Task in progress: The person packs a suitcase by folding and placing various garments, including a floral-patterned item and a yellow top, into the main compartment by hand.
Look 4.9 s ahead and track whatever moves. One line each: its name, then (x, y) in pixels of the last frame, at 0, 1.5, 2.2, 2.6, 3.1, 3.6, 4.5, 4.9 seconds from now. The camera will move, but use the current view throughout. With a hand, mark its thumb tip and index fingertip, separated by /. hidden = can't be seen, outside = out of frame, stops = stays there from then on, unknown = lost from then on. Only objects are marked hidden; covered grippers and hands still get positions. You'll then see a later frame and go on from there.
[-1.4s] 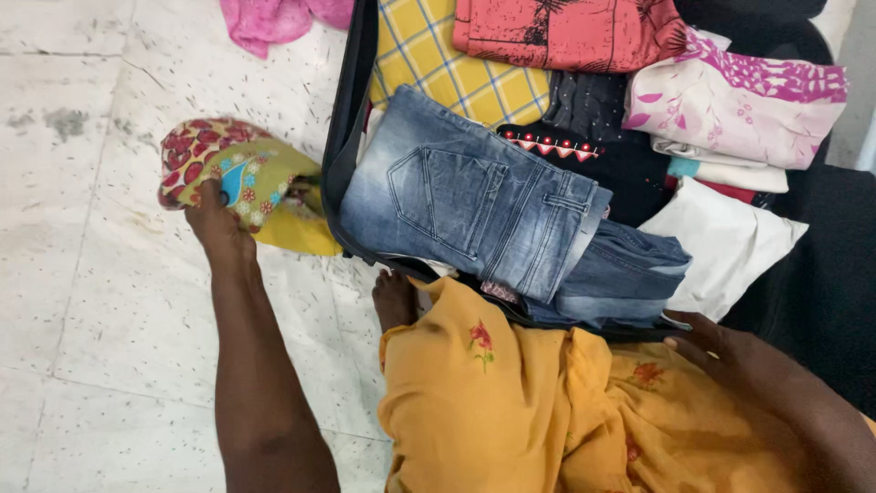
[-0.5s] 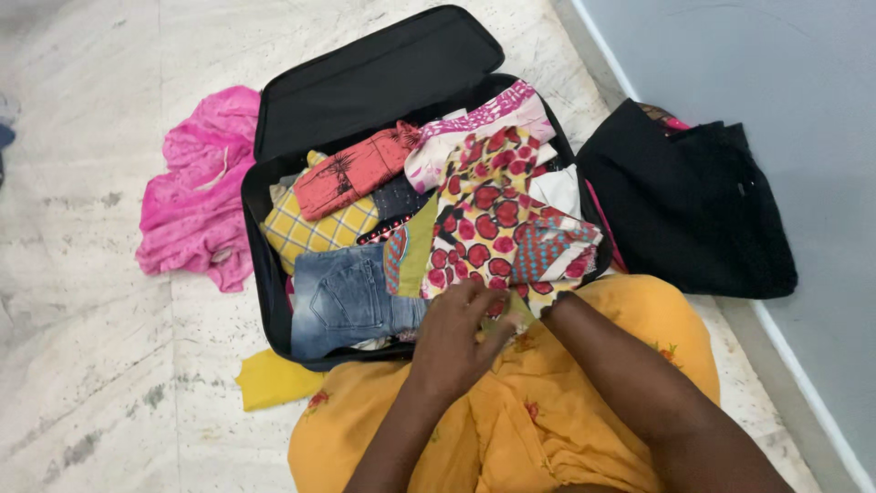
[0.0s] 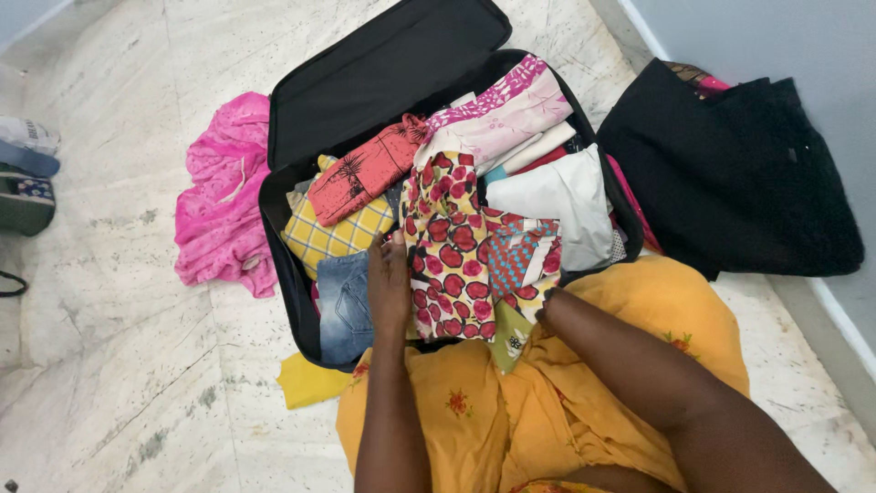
red and olive-green floral garment: (472, 257) (479, 270) (475, 264) (446, 261) (464, 269) (470, 261) (482, 248) (468, 249)
left hand: (399, 236)/(384, 230) (493, 273)/(456, 237) (504, 277)/(493, 254) (413, 240)/(413, 229) (469, 250)/(473, 243) (442, 256)/(421, 223) (463, 251)/(453, 218) (478, 240)/(457, 209)
right hand: (519, 215)/(471, 215) (496, 207)/(457, 213) (483, 210)/(452, 218) (489, 195)/(487, 184) (463, 248)/(485, 216) (517, 202)/(519, 196) (533, 182)/(529, 180) (469, 232)/(487, 197)

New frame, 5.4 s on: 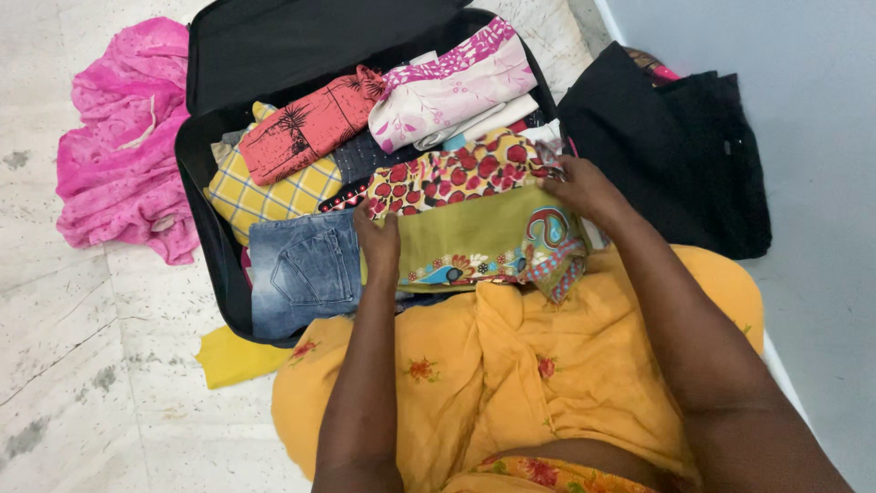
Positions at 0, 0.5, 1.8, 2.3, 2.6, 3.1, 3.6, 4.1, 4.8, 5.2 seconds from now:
red and olive-green floral garment: (472, 216) (470, 215) (466, 224) (517, 214) (457, 366) (455, 357) (502, 365) (496, 360) (507, 354) (456, 330)
left hand: (393, 213)/(368, 199) (389, 241)/(350, 238) (442, 229)/(450, 194) (295, 307)/(303, 270) (266, 371)/(270, 339) (400, 371)/(367, 356) (428, 426)/(401, 407) (508, 362)/(474, 306) (428, 318)/(387, 294) (364, 308)/(326, 296)
right hand: (540, 185)/(549, 176) (553, 171)/(561, 163) (454, 210)/(463, 184) (508, 353)/(469, 299) (507, 484)/(456, 442) (523, 351)/(547, 317) (571, 336)/(596, 305) (477, 367)/(469, 314) (538, 301)/(545, 263) (501, 279)/(527, 221)

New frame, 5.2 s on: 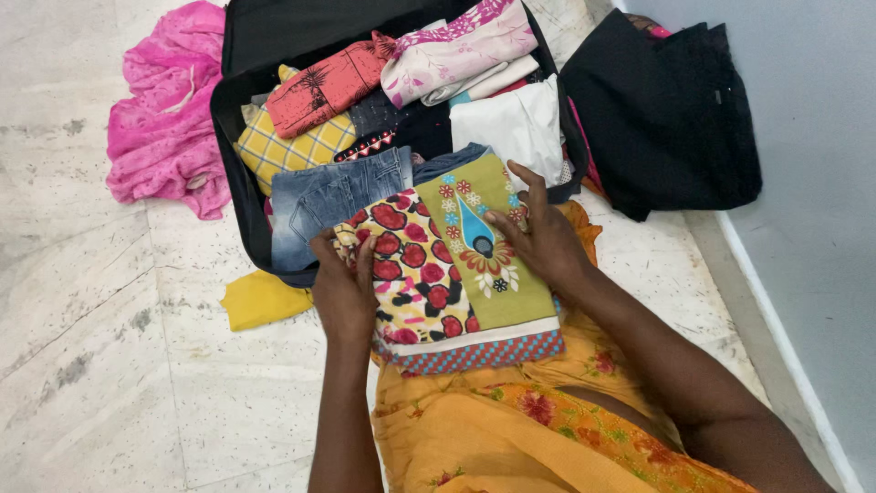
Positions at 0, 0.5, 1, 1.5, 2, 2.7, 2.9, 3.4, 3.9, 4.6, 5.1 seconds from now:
left hand: (369, 244)/(336, 236) (407, 258)/(368, 228) (423, 267)/(392, 239) (391, 260)/(357, 233) (425, 262)/(397, 233) (462, 275)/(420, 235) (449, 270)/(415, 237) (379, 267)/(351, 244) (457, 275)/(424, 242) (379, 266)/(343, 244) (463, 277)/(427, 241)
right hand: (492, 218)/(516, 168) (465, 243)/(460, 210) (452, 254)/(451, 213) (489, 227)/(496, 184) (458, 253)/(460, 211) (440, 275)/(429, 232) (446, 267)/(441, 226) (493, 218)/(501, 199) (450, 281)/(437, 238) (494, 216)/(496, 193) (444, 278)/(434, 239)

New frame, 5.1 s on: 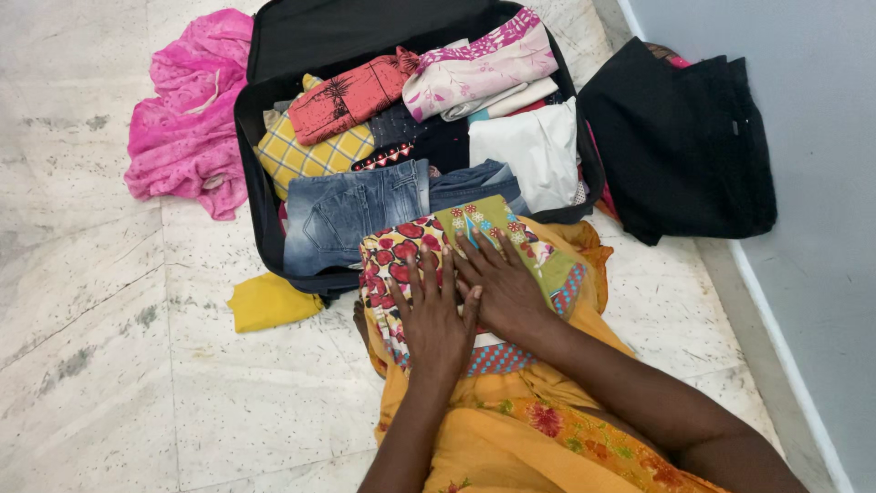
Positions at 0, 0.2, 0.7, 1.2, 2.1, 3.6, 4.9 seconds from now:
left hand: (479, 286)/(445, 248) (463, 275)/(432, 240) (402, 266)/(371, 241) (469, 290)/(439, 254) (409, 273)/(375, 246) (447, 272)/(411, 240) (414, 270)/(374, 240)
right hand: (459, 286)/(451, 247) (464, 275)/(453, 239) (507, 225)/(505, 205) (458, 293)/(445, 249) (495, 234)/(495, 206) (460, 270)/(450, 234) (492, 237)/(492, 203)

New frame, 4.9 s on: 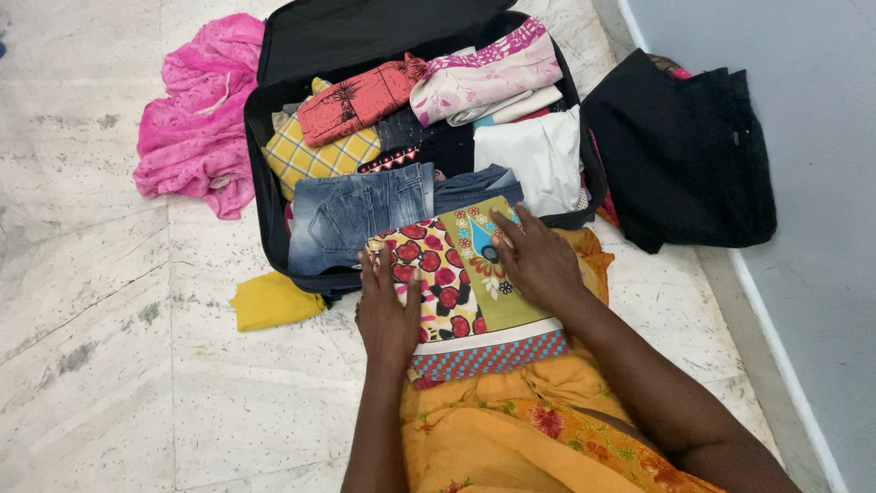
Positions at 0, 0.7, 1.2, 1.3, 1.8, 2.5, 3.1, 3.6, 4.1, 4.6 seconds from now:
red and olive-green floral garment: (465, 290) (465, 282) (466, 287) (465, 285) (467, 287) (469, 285) (462, 285) (437, 240) (456, 282) (453, 280)
left hand: (417, 273)/(379, 243) (461, 275)/(429, 240) (409, 266)/(371, 239) (435, 272)/(397, 240) (446, 265)/(416, 232) (483, 285)/(442, 247) (411, 253)/(367, 234) (381, 255)/(357, 229) (368, 313)/(375, 297) (446, 275)/(421, 241)
right hand: (494, 242)/(495, 210) (464, 263)/(460, 227) (509, 219)/(524, 187) (494, 231)/(504, 193) (468, 254)/(472, 220) (460, 283)/(453, 244) (490, 222)/(522, 191) (493, 212)/(496, 172) (564, 252)/(539, 244) (468, 262)/(468, 223)

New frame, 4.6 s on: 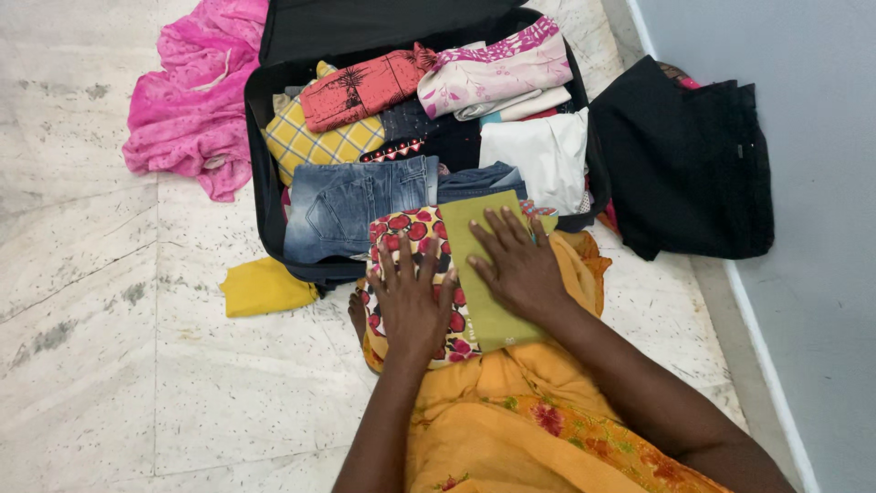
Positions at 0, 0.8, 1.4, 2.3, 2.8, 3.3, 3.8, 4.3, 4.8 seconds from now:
left hand: (452, 272)/(429, 237) (477, 284)/(445, 248) (448, 261)/(414, 236) (479, 286)/(449, 248) (442, 262)/(417, 236) (406, 274)/(372, 263) (472, 281)/(446, 245) (442, 258)/(413, 230) (441, 255)/(409, 229)
right hand: (474, 261)/(476, 222) (457, 287)/(454, 246) (495, 232)/(496, 216) (466, 275)/(463, 237) (494, 235)/(494, 213) (498, 242)/(508, 209) (471, 273)/(469, 234) (492, 228)/(498, 208) (494, 227)/(502, 201)

